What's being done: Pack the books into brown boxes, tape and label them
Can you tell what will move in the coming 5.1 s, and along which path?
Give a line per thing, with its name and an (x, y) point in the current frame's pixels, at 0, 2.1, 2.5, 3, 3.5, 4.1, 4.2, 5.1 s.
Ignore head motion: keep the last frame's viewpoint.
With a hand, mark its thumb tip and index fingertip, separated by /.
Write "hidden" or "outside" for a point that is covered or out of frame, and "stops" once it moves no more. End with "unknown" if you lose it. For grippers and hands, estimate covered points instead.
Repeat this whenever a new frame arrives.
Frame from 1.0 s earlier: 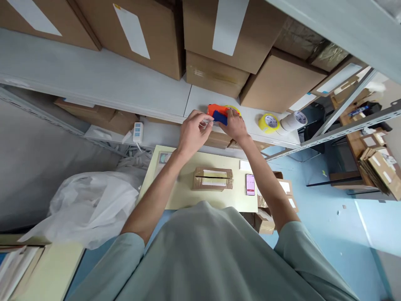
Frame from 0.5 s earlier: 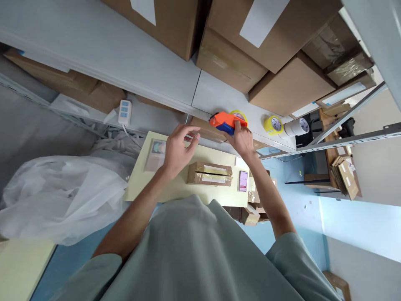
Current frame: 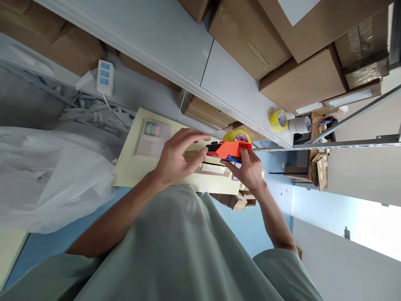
orange and blue tape dispenser: (232, 148) (218, 162) (222, 164) (223, 167) (226, 170) (221, 171) (220, 171) (244, 176)
small brown cardboard box: (210, 167) (201, 161) (203, 163) (206, 164) (214, 169) (221, 170) (221, 170) (215, 163)
left hand: (206, 148)/(212, 140) (197, 159)/(194, 160) (196, 166)/(194, 155) (202, 167)/(205, 159) (202, 169)/(205, 160) (206, 163)/(204, 162) (205, 160)/(203, 161) (194, 153)/(192, 154)
right hand: (221, 160)/(232, 146) (207, 163)/(227, 168) (213, 166)/(231, 169) (214, 168)/(232, 172) (222, 170)/(234, 172) (224, 171)/(228, 171) (224, 169)/(227, 170) (246, 176)/(251, 181)

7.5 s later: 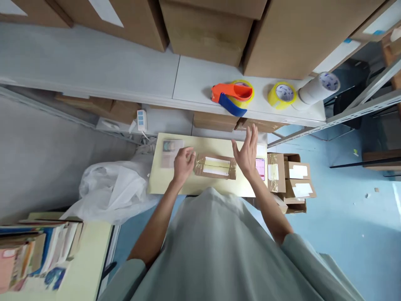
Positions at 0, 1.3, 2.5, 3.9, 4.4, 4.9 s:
book in white foam wrap: (172, 152) (172, 152) (172, 152) (172, 152) (172, 150) (192, 150)
left hand: (195, 152)/(194, 148) (195, 180)/(196, 180) (194, 162)/(193, 165) (175, 150)/(162, 154) (172, 155)/(164, 151) (191, 160)/(180, 150)
right hand: (233, 139)/(245, 123) (229, 179)/(228, 178) (231, 165)/(233, 168) (243, 170)/(243, 174) (238, 158)/(238, 160) (206, 164)/(208, 154)

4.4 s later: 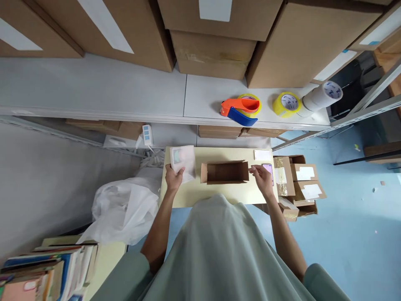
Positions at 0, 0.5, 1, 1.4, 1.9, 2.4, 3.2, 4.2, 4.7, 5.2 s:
book in white foam wrap: (183, 162) (210, 164) (231, 172) (239, 161) (227, 172) (218, 174) (227, 170) hidden hidden hidden
left hand: (184, 167)/(175, 165) (208, 174)/(195, 164) (231, 179)/(220, 171) (219, 179)/(214, 165) (219, 184)/(206, 164) (220, 183)/(210, 166) (221, 184)/(207, 165) (213, 174)/(210, 168) (212, 177)/(210, 173) (208, 177)/(209, 176)
right hand: (251, 167)/(250, 168) (223, 177)/(222, 166) (247, 176)/(241, 173) (252, 164)/(247, 162) (240, 171)/(236, 168) (231, 175)/(226, 171) (242, 178)/(246, 168) (241, 172)/(239, 165) (243, 174)/(241, 172) (241, 174)/(241, 175)

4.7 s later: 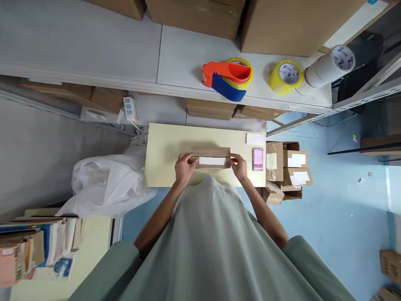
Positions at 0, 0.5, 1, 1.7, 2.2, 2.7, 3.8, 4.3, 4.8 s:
orange and blue tape dispenser: (229, 78) (229, 78) (229, 78) (227, 75) (221, 95) (198, 154) (185, 166) (188, 174) (185, 176)
left hand: (196, 159)/(194, 155) (192, 159)/(193, 158) (191, 159)/(192, 159) (187, 122)/(192, 117) (170, 142)/(176, 136) (154, 163)/(155, 151) (136, 183)/(135, 180) (133, 186)/(138, 189) (129, 193)/(129, 192)
right hand: (229, 158)/(228, 156) (227, 157)/(228, 159) (227, 162)/(227, 160) (218, 88)/(230, 70) (210, 108)/(226, 95) (192, 168)/(203, 148) (184, 174)/(179, 166) (185, 183)/(186, 177) (182, 187)/(180, 176)

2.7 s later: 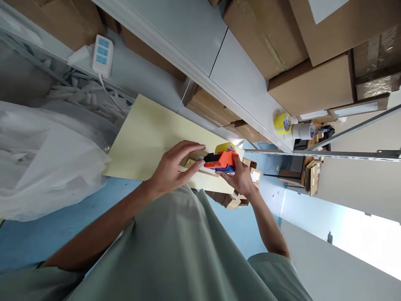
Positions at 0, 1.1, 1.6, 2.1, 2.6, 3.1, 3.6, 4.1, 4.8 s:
orange and blue tape dispenser: (222, 160) (226, 171) (221, 177) (225, 180) (215, 183) (216, 166) (213, 166) (211, 170) (225, 173)
left hand: (203, 161)/(207, 149) (189, 179)/(203, 177) (191, 182)/(195, 186) (186, 189)/(188, 188) (186, 165)/(183, 169) (187, 154)/(183, 154) (185, 160)/(185, 150) (195, 163)/(200, 156) (190, 166)/(196, 156)
right hand: (215, 171)/(226, 155) (222, 177)/(220, 169) (217, 185)/(218, 179) (218, 189)/(221, 179) (210, 190)/(225, 187) (210, 171)/(228, 174) (206, 171)/(223, 174) (206, 174)/(223, 174) (220, 175)/(228, 180)

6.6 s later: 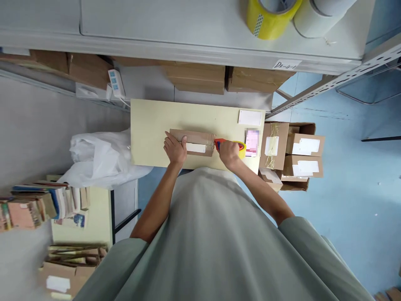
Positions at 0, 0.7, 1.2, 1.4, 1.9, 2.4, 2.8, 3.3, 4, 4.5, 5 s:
orange and blue tape dispenser: (230, 148) (222, 142) (208, 142) (201, 147) (209, 174) (213, 167) (213, 156) (213, 154) (214, 151) (213, 152) (205, 161)
small brown cardboard box: (192, 143) (192, 146) (180, 135) (176, 135) (177, 140) (176, 139) (176, 137) (177, 135) (177, 135) (177, 136) (176, 145)
left hand: (185, 135)/(168, 132) (169, 138)/(173, 147) (158, 143)/(162, 147) (155, 150)/(159, 148) (153, 155)/(153, 148) (174, 150)/(175, 140) (191, 146)/(193, 135) (191, 145)/(193, 134) (191, 146)/(194, 135) (197, 135)/(194, 121) (194, 147)/(196, 137)
right hand: (218, 152)/(222, 151) (218, 141)/(219, 149) (201, 140)/(206, 145) (194, 145)/(199, 149) (201, 178)/(216, 171) (207, 175)/(215, 167) (206, 164)/(213, 155) (208, 161)/(214, 152) (208, 158)/(215, 149) (207, 159)/(213, 151) (205, 167)/(204, 163)

